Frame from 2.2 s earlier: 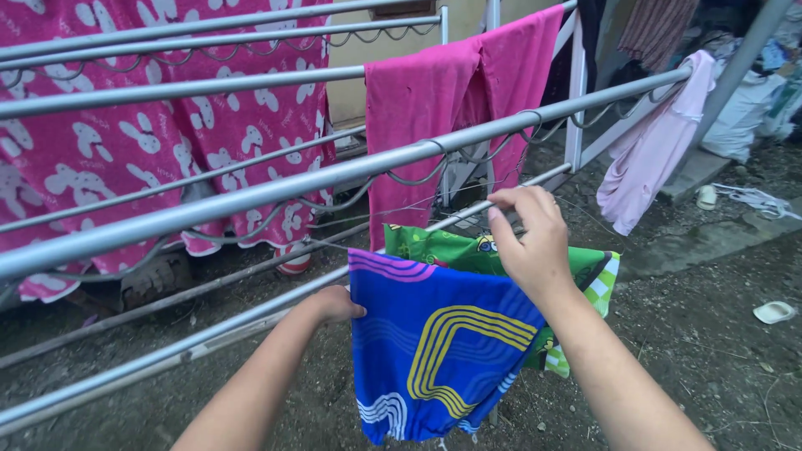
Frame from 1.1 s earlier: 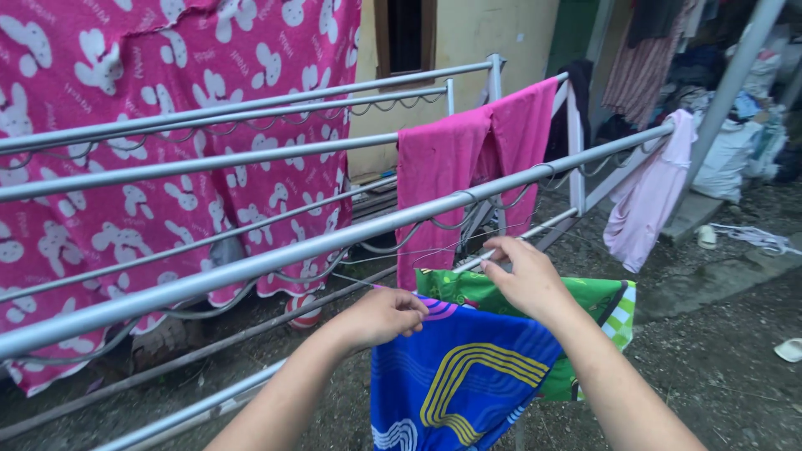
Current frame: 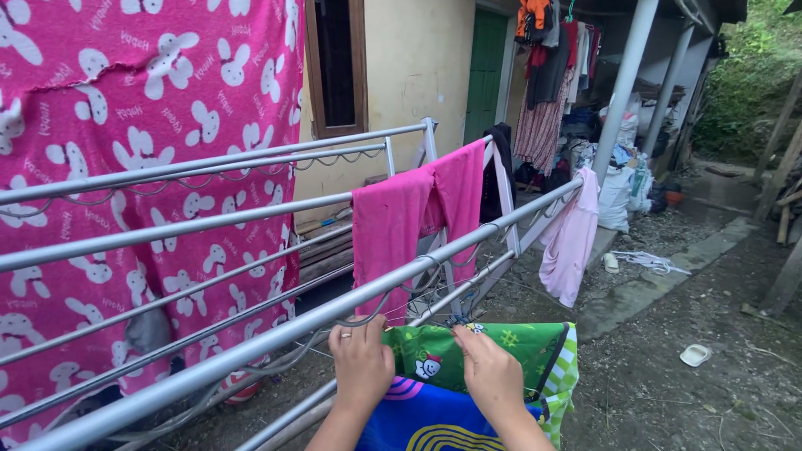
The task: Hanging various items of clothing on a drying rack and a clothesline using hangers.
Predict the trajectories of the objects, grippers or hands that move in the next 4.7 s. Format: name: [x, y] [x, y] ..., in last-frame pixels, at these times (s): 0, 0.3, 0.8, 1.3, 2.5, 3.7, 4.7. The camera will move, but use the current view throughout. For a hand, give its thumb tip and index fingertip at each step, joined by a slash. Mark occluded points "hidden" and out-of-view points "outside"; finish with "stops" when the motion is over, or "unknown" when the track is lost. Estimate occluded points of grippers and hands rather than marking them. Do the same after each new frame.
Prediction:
blue patterned cloth on wire hanger: [439, 420] [436, 423] [435, 423] [438, 425] [420, 426] [437, 393] [484, 371]
green cartoon cloth on wire hanger: [520, 351] [518, 351] [523, 351] [524, 351] [459, 350] [528, 336] [527, 314]
pink pants: [414, 213] [414, 213] [414, 213] [414, 213] [401, 219] [387, 234] [392, 231]
left hand: [382, 345]/[382, 319] [380, 346]/[379, 321] [382, 347]/[383, 323] [381, 347]/[383, 323] [363, 286]/[361, 271] [346, 269]/[344, 273] [370, 278]/[347, 246]
right hand: [462, 343]/[456, 330] [461, 345]/[454, 330] [464, 344]/[458, 330] [464, 344]/[459, 330] [470, 325]/[468, 319] [442, 304]/[448, 314] [505, 265]/[503, 259]

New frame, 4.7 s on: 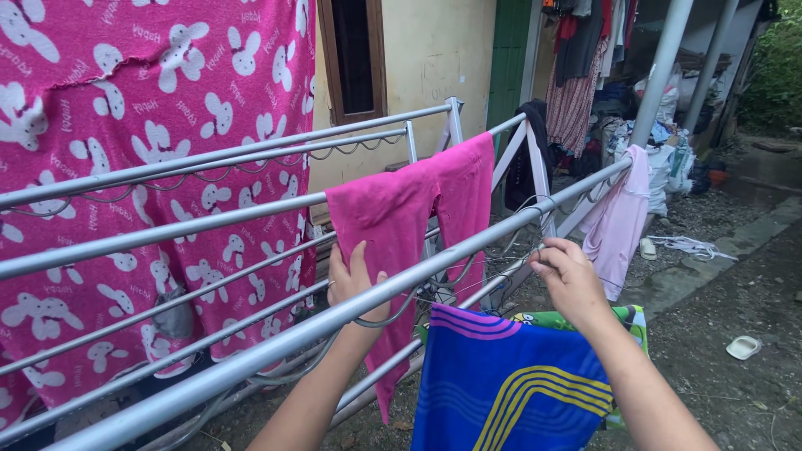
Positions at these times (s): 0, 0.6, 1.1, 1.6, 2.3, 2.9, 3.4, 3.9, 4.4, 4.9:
blue patterned cloth on wire hanger: [508, 382] [516, 377] [554, 434] outside outside outside outside outside outside outside
green cartoon cloth on wire hanger: [558, 321] [599, 328] [561, 365] outside outside outside outside outside outside [331, 446]
left hand: [384, 276]/[359, 242] [389, 320]/[378, 282] [437, 349]/[450, 340] [359, 377]/[375, 370] outside unknown
right hand: [534, 265]/[531, 258] [549, 261]/[542, 256] [553, 332]/[539, 332] [432, 424]/[398, 439] outside outside outside outside outside [225, 441]/outside

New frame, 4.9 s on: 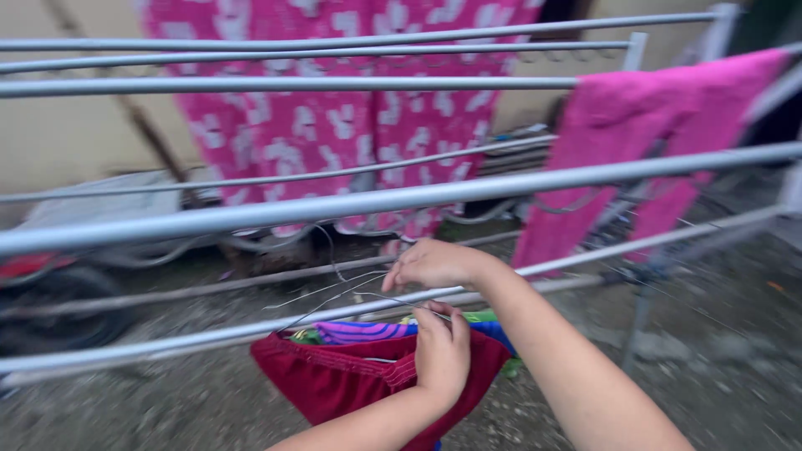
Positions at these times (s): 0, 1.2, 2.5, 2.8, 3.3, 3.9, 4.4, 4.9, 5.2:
blue patterned cloth on wire hanger: [388, 332] outside outside outside outside outside outside outside outside
green cartoon cloth on wire hanger: [474, 318] outside outside outside outside outside outside outside outside
dark red shorts on wire hanger: [370, 382] outside outside outside outside outside outside outside outside
left hand: [457, 312]/[442, 311] outside outside outside outside outside outside outside outside
right hand: [399, 280]/[390, 290] outside outside outside outside outside outside outside outside

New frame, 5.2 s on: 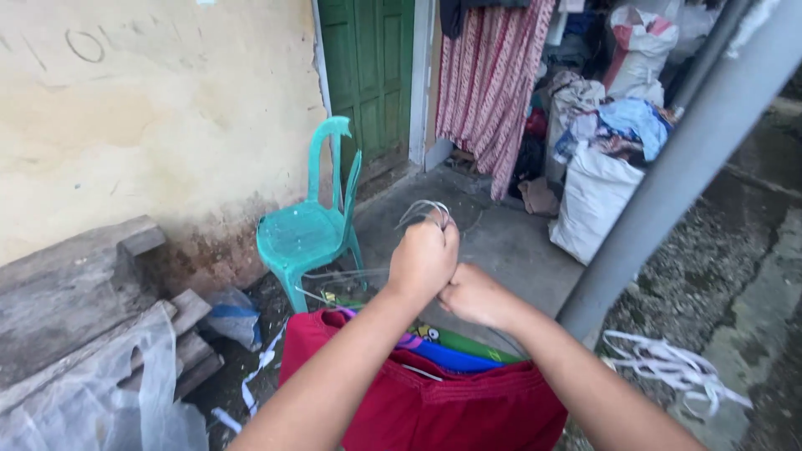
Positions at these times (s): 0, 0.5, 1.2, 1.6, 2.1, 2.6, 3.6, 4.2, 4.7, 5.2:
blue patterned cloth on wire hanger: [445, 357] [440, 232] [434, 119] [420, 100] [397, 64] [397, 52] [432, 49] [476, 64] [493, 40] [523, 22]
green cartoon cloth on wire hanger: [461, 342] [449, 223] [451, 120] [428, 94] [404, 62] [402, 50] [454, 38] [481, 65] [478, 38] [517, 12]
dark red shorts on wire hanger: [426, 403] [416, 247] [414, 131] [399, 110] [389, 77] [385, 70] [482, 54] [494, 53] [530, 6] outside
left hand: [452, 223]/[446, 229] [438, 146]/[436, 151] [434, 61]/[443, 65] [418, 44]/[426, 44] [410, 32]/[411, 30] [411, 11]/[412, 10] outside outside/[557, 8] outside outside
right hand: [438, 292]/[438, 302] [430, 198]/[430, 207] [430, 99]/[426, 101] [418, 76]/[415, 80] [399, 49]/[404, 45] [413, 64]/[425, 60] [566, 33]/[568, 45] [531, 20]/[536, 31] outside [526, 48]/[548, 55]

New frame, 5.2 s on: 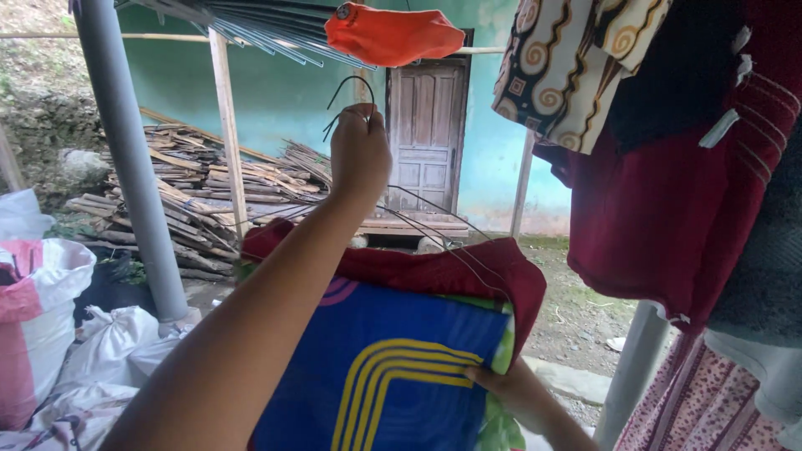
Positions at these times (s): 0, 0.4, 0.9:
blue patterned cloth on wire hanger: [382, 370] [437, 354] [481, 340]
green cartoon cloth on wire hanger: [504, 351] [553, 336] [598, 340]
dark red shorts on wire hanger: [439, 273] [489, 260] [524, 226]
left hand: [374, 113]/[372, 115] [420, 103]/[428, 112] [448, 79]/[453, 91]
right hand: [468, 369]/[464, 348] [516, 342]/[505, 338] unknown

